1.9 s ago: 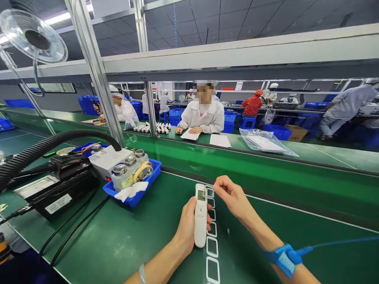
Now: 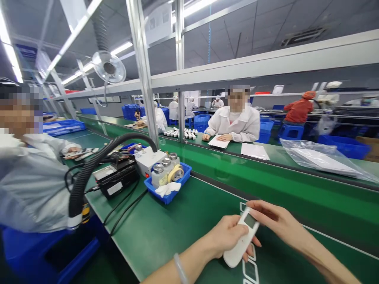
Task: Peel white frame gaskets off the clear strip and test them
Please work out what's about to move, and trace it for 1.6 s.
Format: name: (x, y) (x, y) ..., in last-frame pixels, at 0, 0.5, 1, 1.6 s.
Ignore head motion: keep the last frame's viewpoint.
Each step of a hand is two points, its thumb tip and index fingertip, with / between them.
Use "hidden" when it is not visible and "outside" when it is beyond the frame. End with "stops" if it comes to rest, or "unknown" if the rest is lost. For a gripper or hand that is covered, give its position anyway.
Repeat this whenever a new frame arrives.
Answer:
white handheld thermometer: (242, 237) (278, 181) stops
left hand: (254, 225)/(253, 232) (222, 187)/(226, 188) (226, 201)/(232, 197) (240, 215)/(238, 200)

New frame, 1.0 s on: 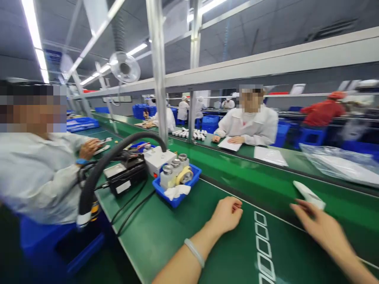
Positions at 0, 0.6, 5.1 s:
left hand: (241, 209)/(247, 205) (258, 226)/(256, 209) (96, 243)/(114, 243)
right hand: (282, 200)/(280, 199) (278, 213)/(275, 206) unknown

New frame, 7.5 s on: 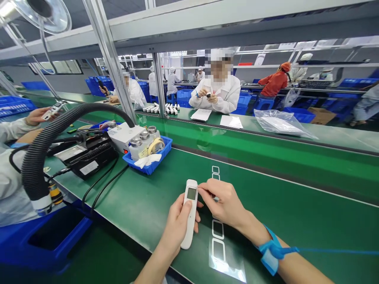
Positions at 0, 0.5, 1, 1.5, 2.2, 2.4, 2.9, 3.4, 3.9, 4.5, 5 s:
white handheld thermometer: (189, 214) (209, 213) (234, 167) (265, 145) (257, 141) (257, 141) (257, 141) hidden hidden hidden hidden
white frame gasket: (192, 193) (209, 195) (243, 169) hidden hidden hidden hidden hidden hidden hidden hidden
white frame gasket: hidden hidden hidden (226, 165) (226, 165) (226, 165) (226, 169) (221, 170) (218, 170) (232, 158) (253, 153)
clear strip of white gaskets: (219, 223) (219, 223) (219, 223) (219, 223) (221, 195) (223, 196) (222, 195) (220, 193) (217, 191) (218, 193) (219, 187)
left hand: (193, 196)/(198, 201) (210, 198)/(213, 203) (215, 158)/(217, 163) (209, 163)/(211, 162) (218, 165)/(216, 165) (222, 167)/(219, 171) (220, 165)/(218, 170) (218, 167)/(218, 170) (216, 166)/(216, 170) (213, 166)/(216, 168) (214, 162)/(212, 161)
right hand: (200, 188)/(196, 193) (210, 184)/(209, 184) (247, 175)/(248, 171) (251, 150)/(252, 151) (229, 159)/(230, 158) (234, 161)/(234, 161) (227, 169)/(224, 174) (225, 170)/(223, 176) (224, 171)/(224, 177) (234, 165)/(232, 170) (249, 159)/(244, 163)

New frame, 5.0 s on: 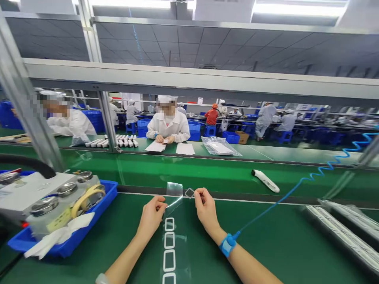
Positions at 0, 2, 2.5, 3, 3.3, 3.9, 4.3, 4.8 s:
white handheld thermometer: hidden hidden hidden outside (119, 242) (131, 233) (133, 233) (135, 232)
white frame gasket: (189, 192) hidden hidden (144, 210) (148, 201) (144, 210) (146, 211) (147, 211)
clear strip of white gaskets: (171, 239) hidden hidden (164, 253) stops

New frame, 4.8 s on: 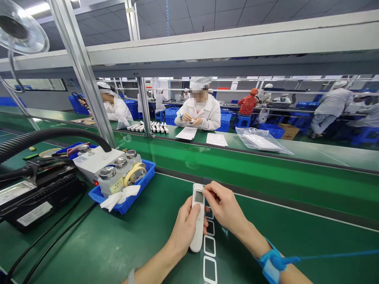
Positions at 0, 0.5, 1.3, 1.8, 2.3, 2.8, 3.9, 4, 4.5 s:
white handheld thermometer: (197, 218) (197, 218) (256, 161) (257, 161) (257, 161) (257, 161) hidden hidden hidden
clear strip of white gaskets: (210, 243) (210, 243) (210, 243) (215, 225) (215, 225) (221, 238) (234, 237) (233, 237) (229, 238)
left hand: (202, 201)/(204, 205) (205, 203)/(207, 207) (202, 195)/(207, 191) (207, 199)/(211, 197) (211, 192)/(210, 198) (214, 194)/(212, 197) (215, 198)/(212, 201) (216, 198)/(212, 202) (216, 199)/(212, 206)
right hand: (206, 190)/(204, 197) (205, 189)/(201, 189) (253, 168)/(255, 172) (224, 196)/(218, 189) (218, 198)/(218, 203) (224, 193)/(223, 202) (222, 194)/(224, 206) (222, 194)/(223, 206) (222, 198)/(225, 207)

